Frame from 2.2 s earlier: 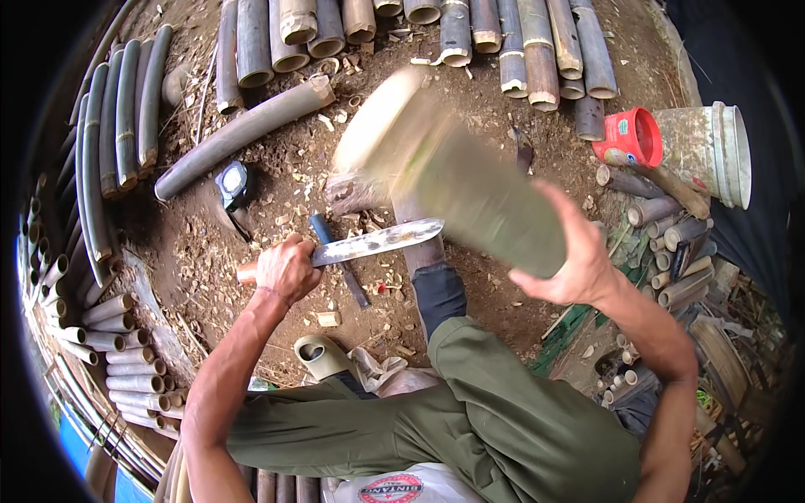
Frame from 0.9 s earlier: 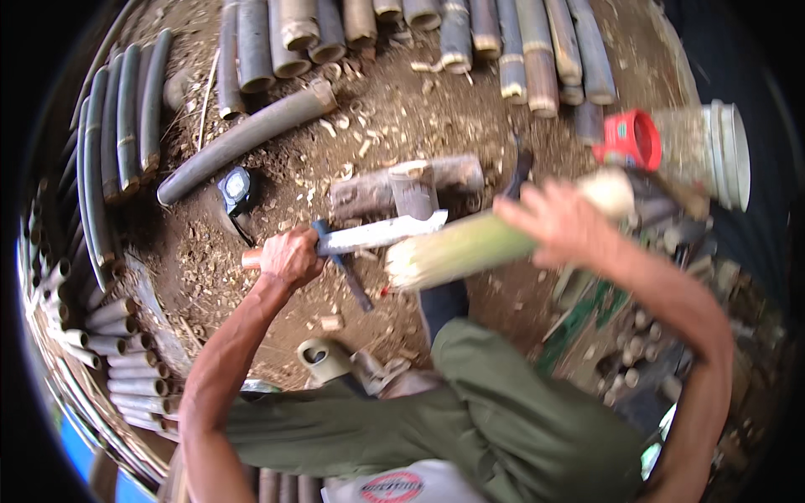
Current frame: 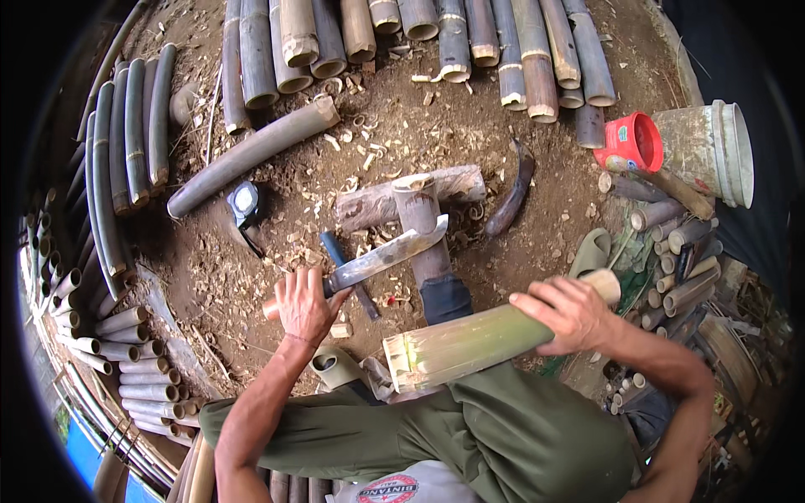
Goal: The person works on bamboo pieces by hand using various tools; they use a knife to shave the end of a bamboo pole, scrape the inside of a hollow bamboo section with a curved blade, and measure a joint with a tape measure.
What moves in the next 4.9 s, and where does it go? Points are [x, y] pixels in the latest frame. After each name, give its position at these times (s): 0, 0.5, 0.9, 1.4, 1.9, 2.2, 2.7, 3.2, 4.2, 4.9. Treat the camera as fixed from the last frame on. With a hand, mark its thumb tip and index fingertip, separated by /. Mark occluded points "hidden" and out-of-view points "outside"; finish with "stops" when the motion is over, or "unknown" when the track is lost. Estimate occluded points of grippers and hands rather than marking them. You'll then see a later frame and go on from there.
machete with orange handle: [361, 268] [344, 201] [345, 205] [343, 207] [337, 211] [355, 274] [353, 259] [350, 243] [344, 222] [337, 148]
green bamboo mallet: [491, 337] [572, 231] [577, 192] [495, 172] [474, 181] [549, 148] [459, 311] [482, 227] [480, 222] [485, 328]
left hand: [344, 287]/[321, 275] [318, 214]/[288, 224] [317, 217]/[287, 223] [328, 217]/[294, 227] [325, 222]/[296, 232] [318, 281]/[313, 266] [319, 281]/[312, 265] [309, 259]/[307, 248] [326, 231]/[303, 237] [336, 182]/[320, 166]
right hand: [541, 341]/[515, 295] [581, 311]/[588, 246] [573, 283]/[590, 201] [503, 243]/[522, 162] [506, 238]/[516, 155] [553, 222]/[579, 136] [506, 296]/[472, 260] [503, 224]/[473, 208] [518, 265]/[508, 192] [507, 189]/[526, 179]

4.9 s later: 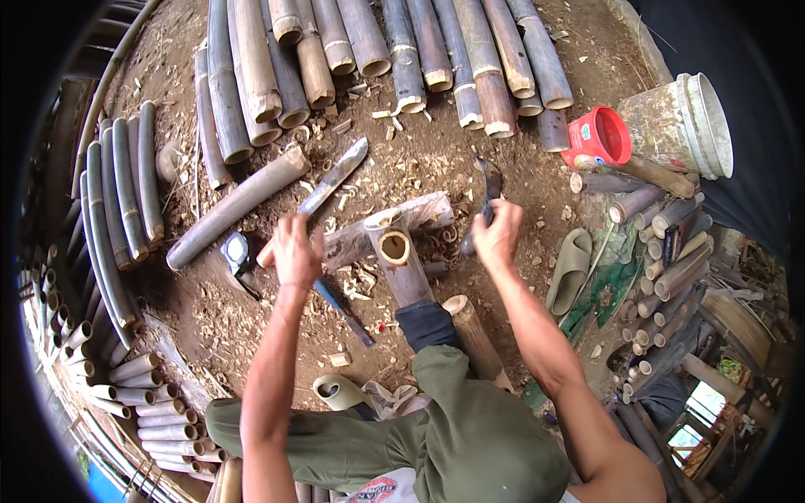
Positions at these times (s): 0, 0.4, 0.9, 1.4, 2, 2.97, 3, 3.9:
curved knife with dark handle: [488, 205] [492, 215] [492, 215] [492, 215] [492, 215] [446, 282] [442, 286] [434, 200]
blue-handled chisel: [342, 311] [342, 311] [337, 313] [299, 297] [305, 300] stops
left hand: [320, 229]/[303, 216] [347, 285]/[334, 271] [328, 295]/[301, 279] [303, 289]/[275, 266] [371, 308]/[359, 281] [429, 271]/[455, 261] [429, 274]/[451, 265] [383, 254]/[403, 250]
right hand: [480, 215]/[497, 202] [456, 263]/[463, 262] [513, 236]/[516, 223] [463, 247]/[477, 249] [506, 217]/[527, 218] [466, 287]/[459, 270] [464, 294]/[458, 276] [411, 257]/[415, 252]

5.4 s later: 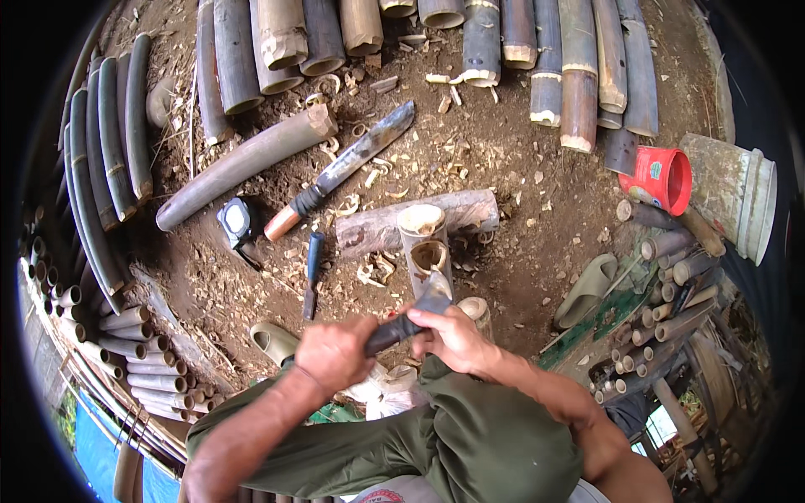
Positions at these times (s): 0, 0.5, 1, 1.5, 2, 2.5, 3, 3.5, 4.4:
curved knife with dark handle: [405, 324] [393, 320] [451, 300] [406, 273] [431, 318] [478, 279] [464, 271] [473, 191] [454, 303]
left hand: [368, 359]/[366, 333] [347, 334]/[349, 321] [460, 348]/[438, 311] [359, 281]/[360, 274] [429, 369]/[394, 355] [470, 261]/[482, 292] [456, 255]/[476, 277] [400, 255]/[425, 236] [453, 276]/[473, 281]
right hand: [415, 309]/[402, 311] [406, 303]/[387, 305] [443, 293]/[442, 301] [423, 260]/[404, 258] [426, 326]/[415, 304] [487, 296]/[480, 266] [475, 281]/[463, 257] [446, 268]/[451, 261] [474, 322]/[469, 293]

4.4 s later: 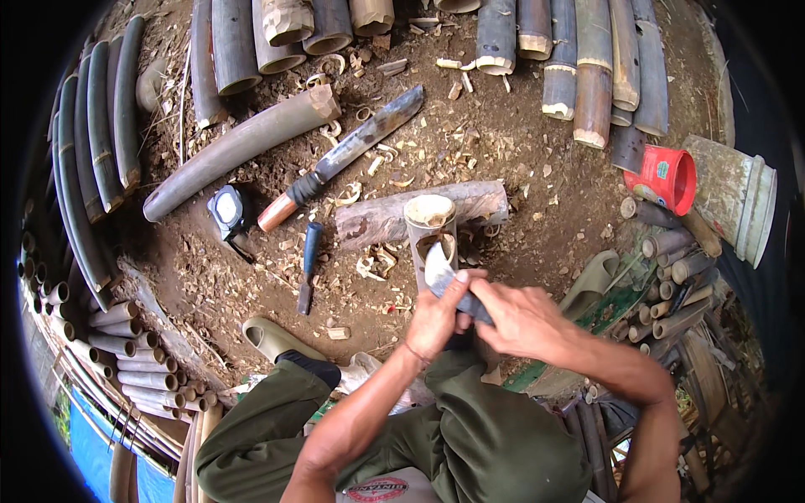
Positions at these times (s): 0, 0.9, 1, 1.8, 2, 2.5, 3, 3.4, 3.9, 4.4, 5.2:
curved knife with dark handle: [465, 299] [461, 299] [487, 282] [482, 300] [417, 307] [427, 266] [394, 301] [453, 306] [401, 314] [406, 314] [396, 285]
left hand: [464, 271]/[483, 277] [461, 277]/[464, 285] [480, 259]/[485, 263] [478, 372]/[465, 313] [406, 353]/[391, 325] [377, 278]/[370, 265] [342, 318]/[347, 300] [465, 348]/[451, 323] [349, 343]/[354, 317] [353, 339]/[359, 317] [369, 315]/[362, 292]
right hand: [484, 319]/[480, 289] [463, 318]/[465, 284] [489, 298]/[487, 268] [471, 303]/[462, 301] [412, 296]/[409, 312] [456, 254]/[425, 247] [418, 291]/[392, 297] [446, 285]/[444, 290] [417, 302]/[399, 302] [420, 303]/[401, 299] [388, 283]/[380, 278]

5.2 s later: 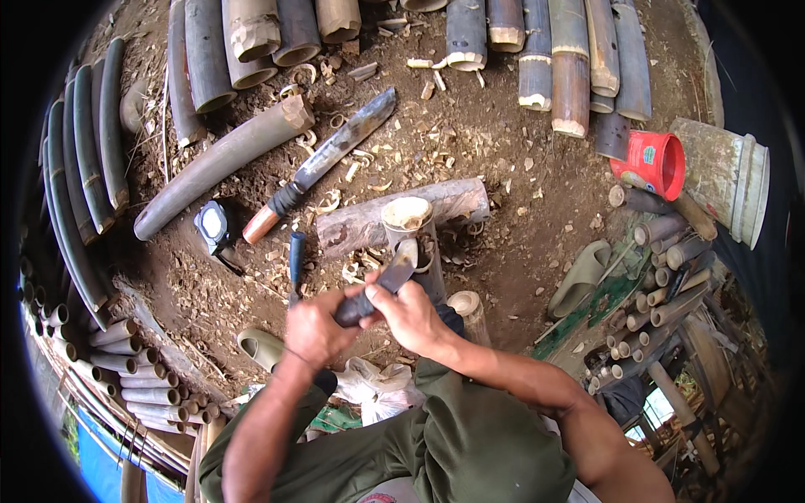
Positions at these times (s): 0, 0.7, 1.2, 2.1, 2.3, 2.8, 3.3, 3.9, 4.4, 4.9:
curved knife with dark handle: [380, 289] [426, 318] [474, 273] [460, 295] [441, 308] [457, 292] [448, 305] [444, 298] [466, 176] [430, 325]
left hand: [356, 320]/[348, 297] [438, 387]/[395, 354] [468, 253]/[478, 284] [455, 279]/[479, 287] [433, 287]/[438, 324] [451, 267]/[477, 266] [440, 285]/[455, 310] [442, 278]/[444, 296] [403, 246]/[441, 250] [390, 370]/[383, 332]
right hand: [371, 288]/[363, 283] [422, 329]/[408, 308] [485, 286]/[479, 263] [481, 306]/[475, 289] [438, 321]/[436, 295] [484, 311]/[477, 279] [458, 323]/[450, 307] [448, 316]/[446, 282] [443, 244]/[442, 230] [433, 308]/[420, 308]

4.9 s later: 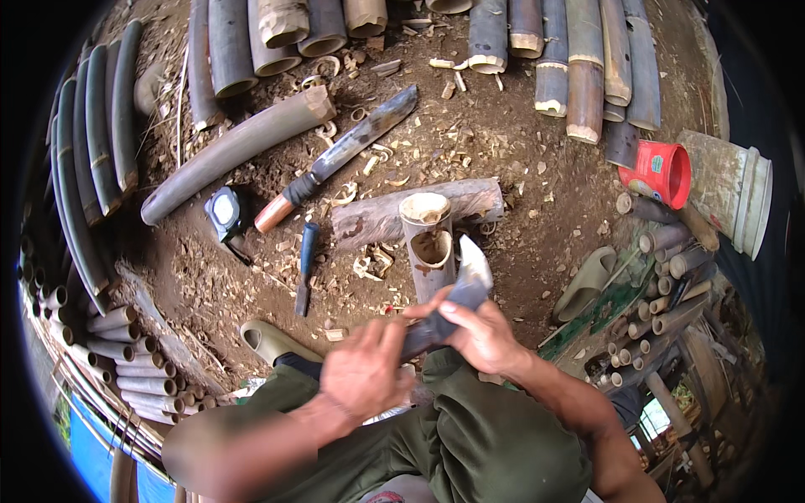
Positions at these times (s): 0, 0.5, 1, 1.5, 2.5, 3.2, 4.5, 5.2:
curved knife with dark handle: [443, 321] [415, 320] [431, 313] [414, 317] [481, 290] [445, 313] [512, 298] [515, 254]
left hand: [400, 366]/[395, 328] [393, 356]/[395, 327] [394, 350]/[391, 330] [385, 356]/[391, 323] [484, 286]/[512, 298] [436, 286]/[425, 312] [508, 347]/[480, 312] [461, 274]/[419, 244]
right hand: [447, 303]/[434, 304] [417, 306]/[410, 306] [427, 293]/[418, 295] [419, 301]/[412, 305] [513, 305]/[501, 272] [431, 325]/[432, 292] [525, 313]/[524, 279] [483, 263]/[498, 227]

